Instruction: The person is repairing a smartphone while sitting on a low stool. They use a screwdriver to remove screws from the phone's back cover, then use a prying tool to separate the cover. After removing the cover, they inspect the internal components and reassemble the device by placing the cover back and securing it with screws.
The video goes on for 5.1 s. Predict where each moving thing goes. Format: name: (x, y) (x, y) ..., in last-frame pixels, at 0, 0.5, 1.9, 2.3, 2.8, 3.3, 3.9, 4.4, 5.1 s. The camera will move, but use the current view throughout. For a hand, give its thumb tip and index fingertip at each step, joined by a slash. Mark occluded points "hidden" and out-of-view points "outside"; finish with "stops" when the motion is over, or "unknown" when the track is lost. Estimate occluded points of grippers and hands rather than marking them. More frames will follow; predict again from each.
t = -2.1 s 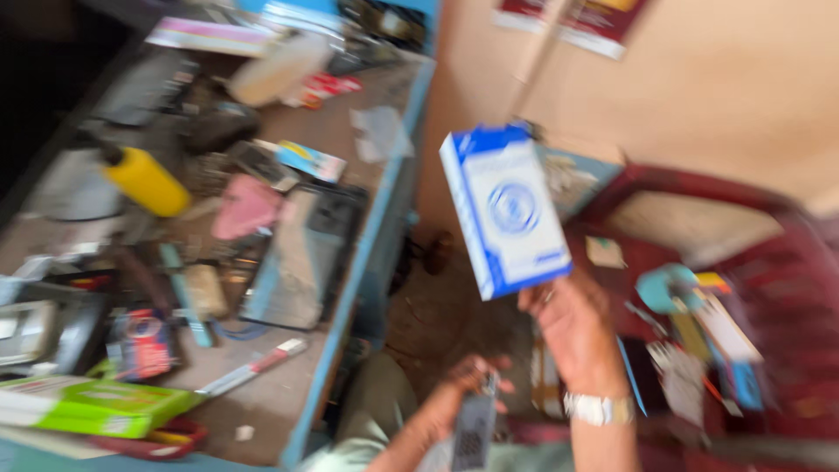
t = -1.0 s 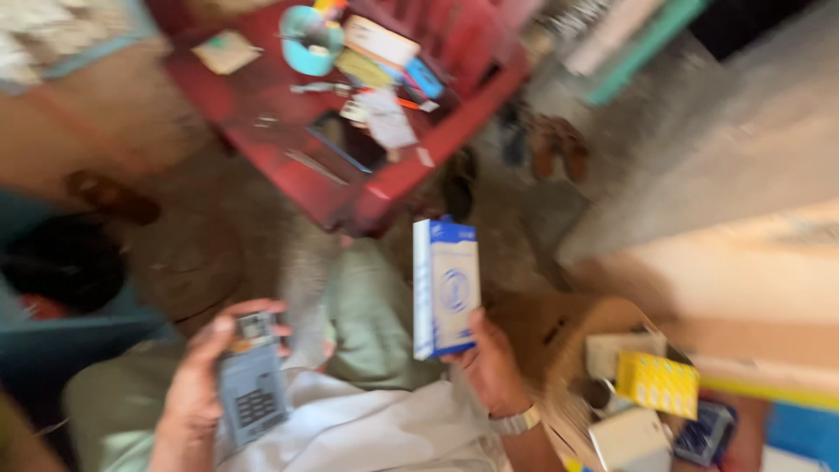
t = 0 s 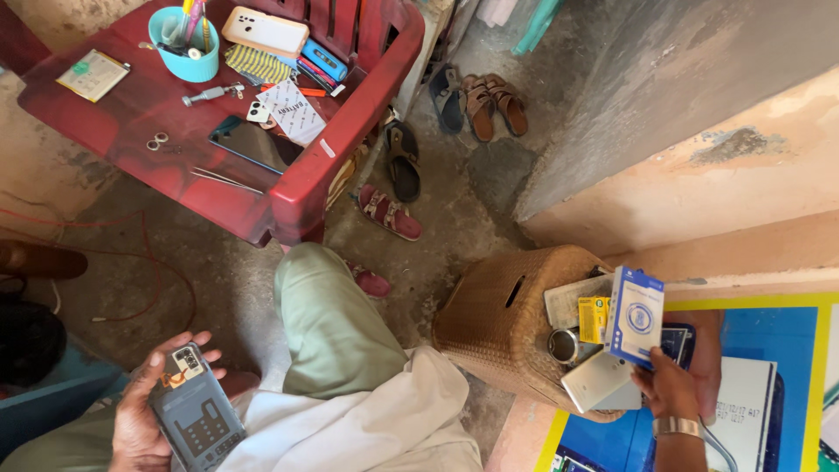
grey smartphone without back cover: (195, 409) (208, 397) (216, 381) (191, 357) (194, 352) (185, 319) (131, 318) (179, 336) (181, 383)
blue and yellow glue tube: outside outside outside outside outside outside outside outside (267, 301)
small white glue cap: hidden hidden hidden hidden hidden hidden outside outside (224, 296)
left hand: (156, 356)/(190, 337) (171, 344)/(200, 324) (156, 334)/(201, 309) (91, 330)/(161, 292) (92, 308)/(129, 282) (100, 298)/(144, 272) (51, 305)/(106, 282) (73, 321)/(132, 276) (103, 352)/(155, 321)

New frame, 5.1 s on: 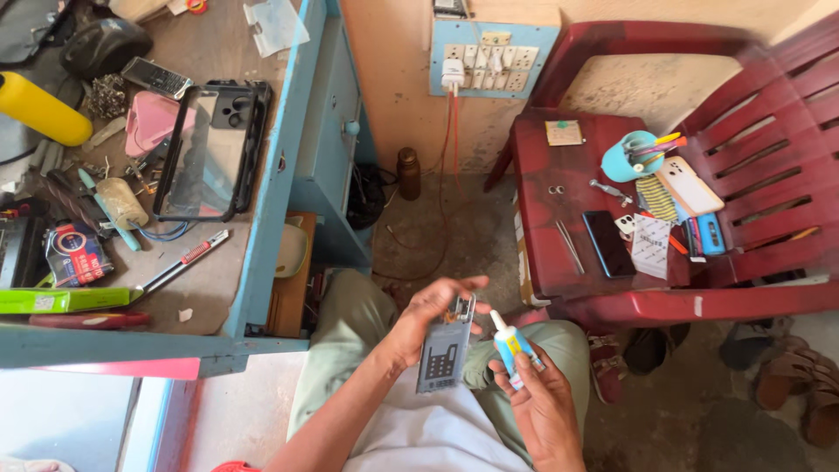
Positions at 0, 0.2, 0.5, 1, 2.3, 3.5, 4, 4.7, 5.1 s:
grey smartphone without back cover: (446, 345) (450, 362) (443, 333) (424, 319) (560, 338) (460, 350) (456, 353) (453, 351) (472, 378)
blue and yellow glue tube: (516, 353) (509, 355) (500, 345) (476, 343) hidden (484, 338) (465, 330) (504, 329) (500, 347)
small white glue cap: (497, 319) (489, 323) (449, 279) (405, 259) hidden (213, 161) stops
left hand: (442, 286)/(471, 297) (479, 322)/(494, 322) (441, 271)/(453, 265) (391, 250)/(411, 253) (228, 151)/(208, 134) (417, 290)/(482, 284) (411, 297)/(480, 287) (416, 294)/(460, 279) (459, 316)/(461, 293)
right hand: (524, 361)/(514, 344) (518, 358)/(505, 343) (507, 352)/(499, 334) (477, 330)/(472, 315) (544, 358)/(549, 350) (484, 348)/(490, 326) (465, 336)/(474, 316) (508, 333)/(497, 322) (516, 350)/(505, 347)

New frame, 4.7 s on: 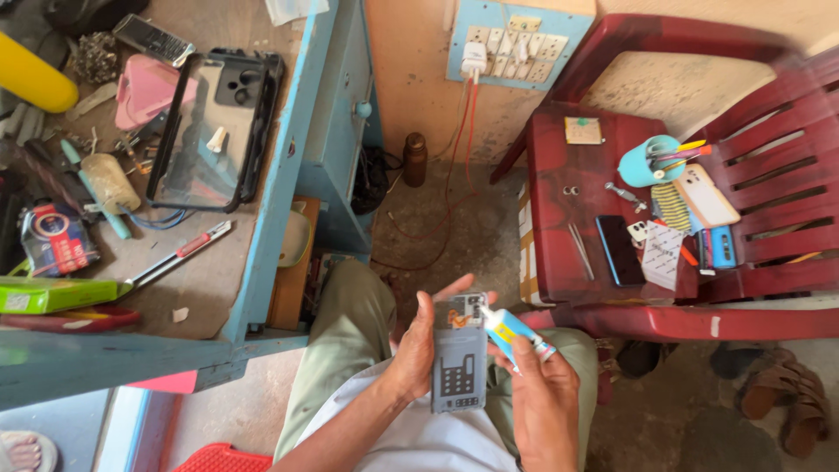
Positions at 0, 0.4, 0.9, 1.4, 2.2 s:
grey smartphone without back cover: (459, 354) (474, 380) (484, 377) (488, 386) (514, 410)
blue and yellow glue tube: (515, 337) (504, 351) (508, 352) (502, 357) (526, 376)
left hand: (424, 294)/(469, 279) (468, 320)/(470, 295) (476, 334)/(478, 319) (466, 338)/(470, 331) (426, 316)/(427, 318)
right hand: (519, 341)/(507, 329) (521, 355)/(510, 351) (518, 360)/(506, 355) (505, 366)/(501, 348) (541, 381)/(529, 381)

